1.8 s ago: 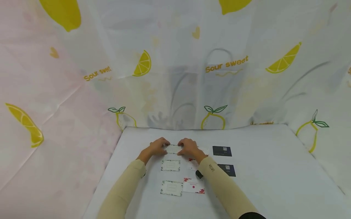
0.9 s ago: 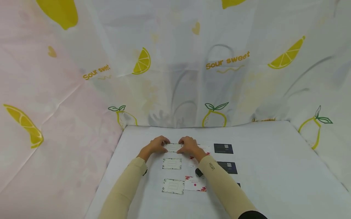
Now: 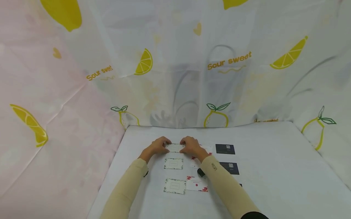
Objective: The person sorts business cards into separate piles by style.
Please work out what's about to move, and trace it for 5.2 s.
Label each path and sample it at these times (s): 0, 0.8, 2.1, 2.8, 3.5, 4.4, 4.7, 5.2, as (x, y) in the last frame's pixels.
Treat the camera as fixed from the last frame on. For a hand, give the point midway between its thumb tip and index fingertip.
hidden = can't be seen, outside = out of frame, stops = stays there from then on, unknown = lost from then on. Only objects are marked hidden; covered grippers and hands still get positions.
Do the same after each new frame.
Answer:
left hand: (167, 148) (167, 148) (165, 148) (165, 153) (167, 160) (168, 162) stops
right hand: (177, 149) (177, 148) (180, 147) (179, 154) (176, 160) (176, 166) (176, 166) (175, 162)

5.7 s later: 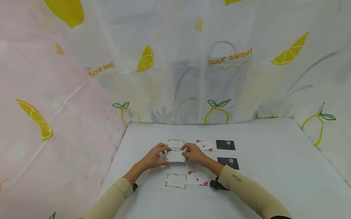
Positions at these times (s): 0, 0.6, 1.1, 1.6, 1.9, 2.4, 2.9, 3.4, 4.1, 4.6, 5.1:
white business card with green leafy border: (176, 156) (176, 158) (176, 156) (175, 154) (176, 153) (176, 149) (175, 148) (174, 143) (174, 141) (175, 143) (176, 144)
left hand: (168, 157) (167, 159) (167, 157) (167, 157) (167, 154) (168, 150) (167, 148) (167, 144) (167, 141) (168, 143) (169, 145)
right hand: (178, 152) (177, 157) (177, 157) (176, 157) (176, 154) (177, 151) (175, 148) (175, 145) (175, 142) (176, 144) (177, 145)

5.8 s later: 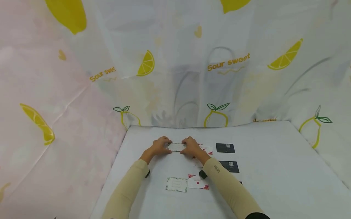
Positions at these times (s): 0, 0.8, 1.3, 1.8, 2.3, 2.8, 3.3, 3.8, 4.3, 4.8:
left hand: (169, 148) (168, 148) (170, 146) (167, 149) (167, 156) (171, 163) (170, 168) (169, 174) (166, 175) (168, 180)
right hand: (178, 148) (178, 148) (178, 145) (180, 145) (182, 150) (180, 157) (177, 165) (176, 173) (176, 178) (176, 182)

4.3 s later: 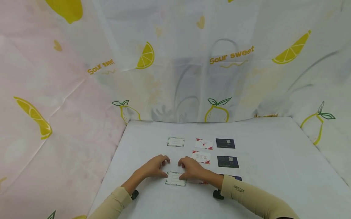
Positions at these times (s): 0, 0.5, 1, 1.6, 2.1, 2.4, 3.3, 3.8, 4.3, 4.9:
white business card with green leafy border: (175, 179) (175, 180) (175, 177) (174, 169) (176, 162) (176, 162) (176, 158) (177, 155) (176, 146) (177, 141)
left hand: (166, 171) (168, 176) (168, 174) (165, 164) (168, 162) (167, 162) (168, 159) (168, 155) (167, 147) (169, 142)
right hand: (175, 173) (176, 178) (177, 176) (175, 166) (177, 158) (177, 158) (177, 159) (177, 156) (176, 147) (177, 142)

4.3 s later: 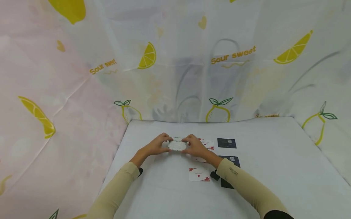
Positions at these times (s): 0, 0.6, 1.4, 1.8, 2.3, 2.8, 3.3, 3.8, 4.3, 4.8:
left hand: (168, 146) (170, 141) (171, 142) (170, 143) (169, 143) (169, 142) (169, 142) (169, 142) (172, 139) (183, 142)
right hand: (178, 147) (179, 142) (179, 143) (179, 143) (179, 142) (179, 142) (179, 143) (179, 142) (184, 140) (200, 141)

